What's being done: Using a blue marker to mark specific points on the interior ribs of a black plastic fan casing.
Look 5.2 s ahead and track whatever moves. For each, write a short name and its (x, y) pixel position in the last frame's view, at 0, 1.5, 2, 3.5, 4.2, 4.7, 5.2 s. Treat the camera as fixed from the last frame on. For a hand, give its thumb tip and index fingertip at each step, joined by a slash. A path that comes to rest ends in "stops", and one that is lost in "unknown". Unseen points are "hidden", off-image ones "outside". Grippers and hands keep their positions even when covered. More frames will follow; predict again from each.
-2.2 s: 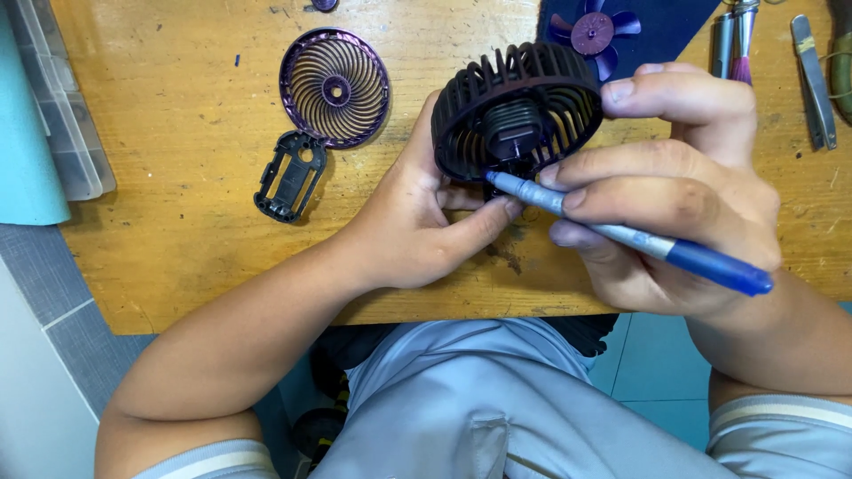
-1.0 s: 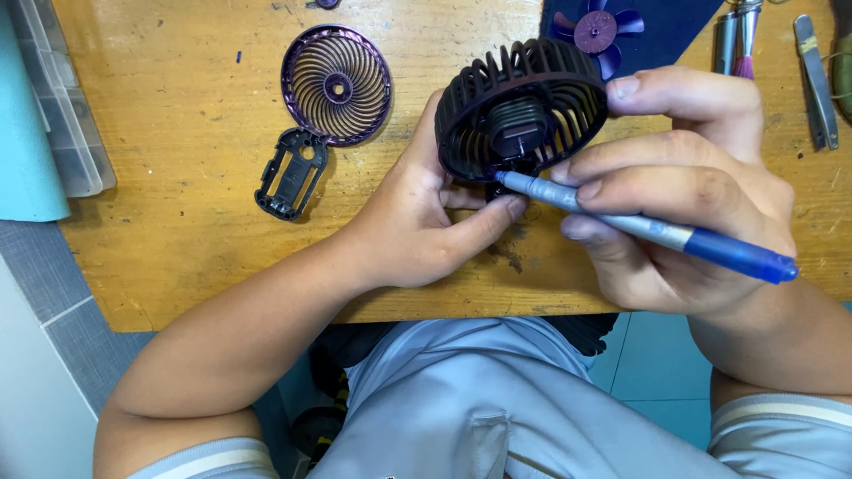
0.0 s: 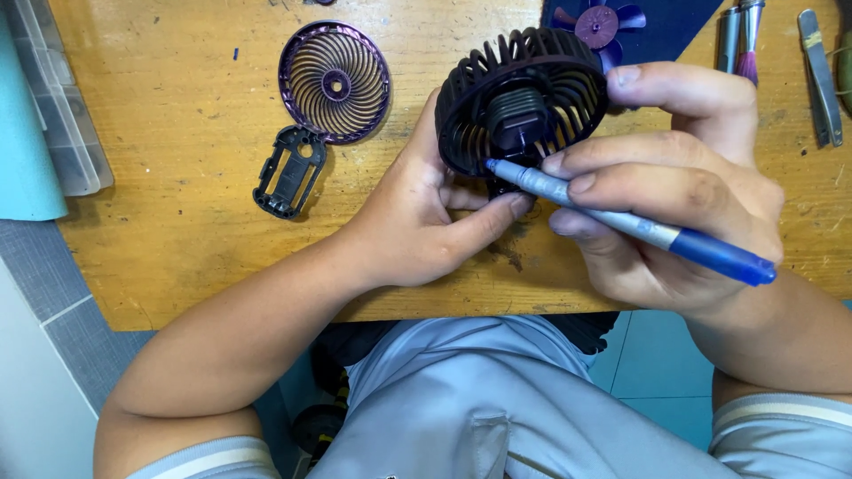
blue and silver marker: (631, 221) (610, 210) (600, 212) (629, 210) (618, 192) (643, 191) (637, 204)
left hand: (520, 204)/(499, 103) (530, 213)/(511, 125) (531, 211)/(505, 126) (529, 216)/(505, 120) (533, 204)/(516, 117) (532, 206)/(517, 120) (530, 204)/(515, 109)
right hand: (572, 221)/(581, 190) (553, 199)/(565, 174) (556, 200)/(559, 176) (565, 206)/(577, 181) (562, 187)/(576, 177) (582, 187)/(593, 179) (577, 200)/(592, 180)

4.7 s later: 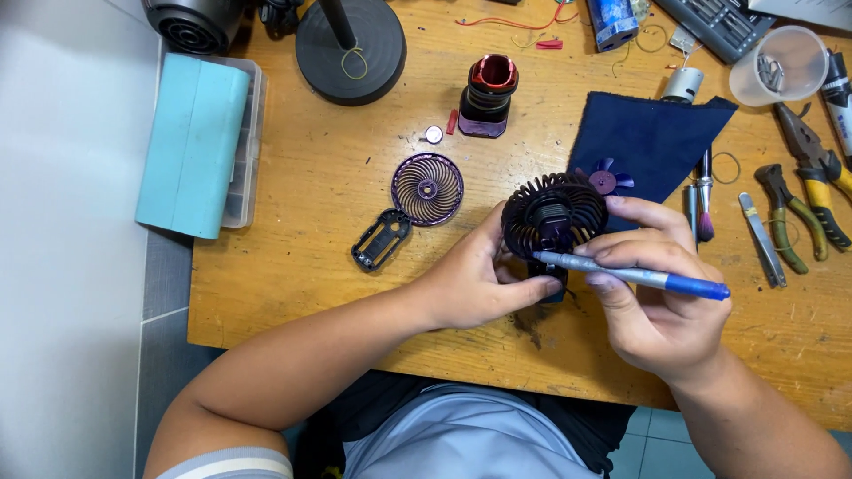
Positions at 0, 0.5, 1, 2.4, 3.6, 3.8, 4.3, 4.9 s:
blue and silver marker: (631, 275) (627, 282) (605, 289) (627, 277) (619, 289) (615, 291) (630, 291) (631, 291)
left hand: (555, 286)/(548, 227) (553, 286)/(546, 221) (547, 288)/(539, 224) (505, 205)/(551, 209) (495, 225)/(528, 204) stops
right hand: (592, 268)/(599, 265) (588, 275)/(598, 265) (568, 273)/(575, 261) (587, 268)/(596, 259) (576, 281)/(586, 265) (572, 280)/(582, 268) (583, 284)/(592, 271) (582, 282)/(592, 270)

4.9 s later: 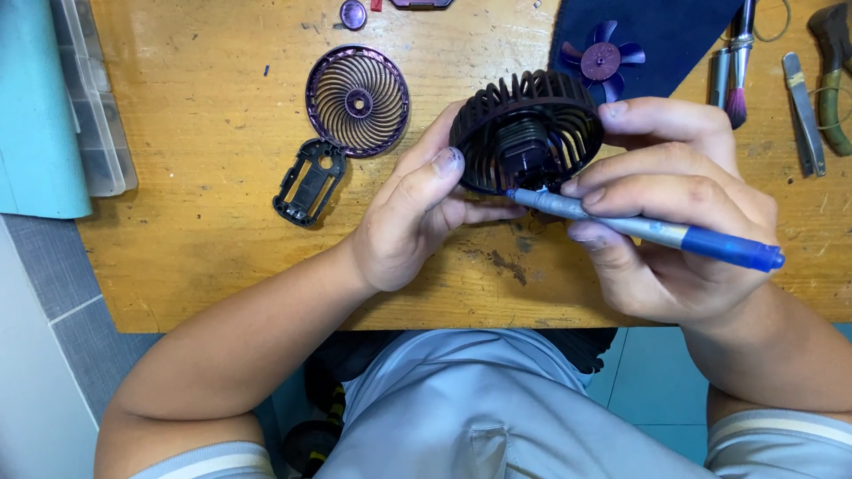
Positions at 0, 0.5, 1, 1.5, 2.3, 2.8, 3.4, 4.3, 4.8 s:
blue and silver marker: (646, 229) (657, 227) (642, 230) (619, 228) (623, 221) (610, 218) (614, 217) (616, 217) (607, 232)
left hand: (458, 157)/(502, 110) (457, 154)/(502, 108) (452, 145)/(503, 108) (458, 150)/(504, 113) (455, 145)/(505, 111) (459, 145)/(506, 110) (461, 144)/(509, 112) (459, 129)/(516, 136) (459, 124)/(516, 138)
right hand: (577, 222)/(591, 202) (589, 219)/(600, 201) (574, 220)/(592, 198) (561, 223)/(573, 202) (559, 214)/(575, 192) (554, 208)/(565, 187) (554, 206)/(569, 183) (564, 209)/(576, 185) (557, 219)/(571, 195)

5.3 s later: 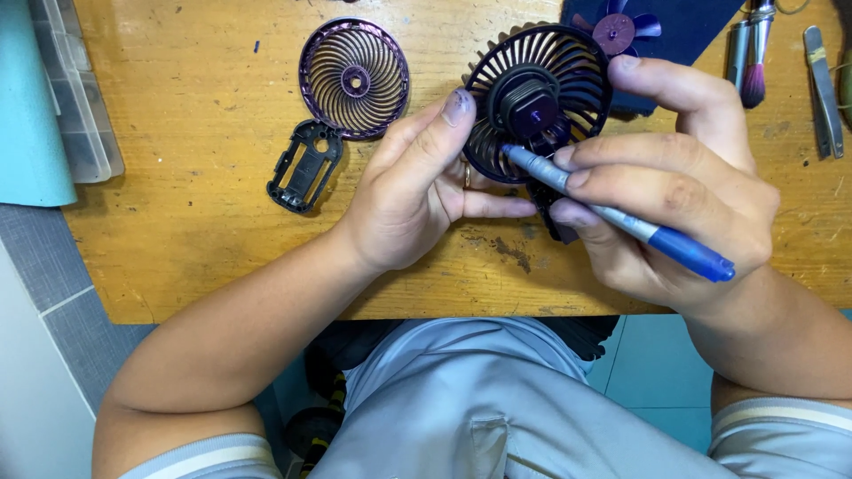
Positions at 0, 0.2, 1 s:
blue and silver marker: (618, 216) (629, 212) (652, 230)
left hand: (464, 107)/(520, 112) (464, 113)/(516, 108) (458, 137)/(514, 98)
right hand: (565, 207)/(574, 182) (578, 203)/(587, 183) (583, 218)/(598, 201)

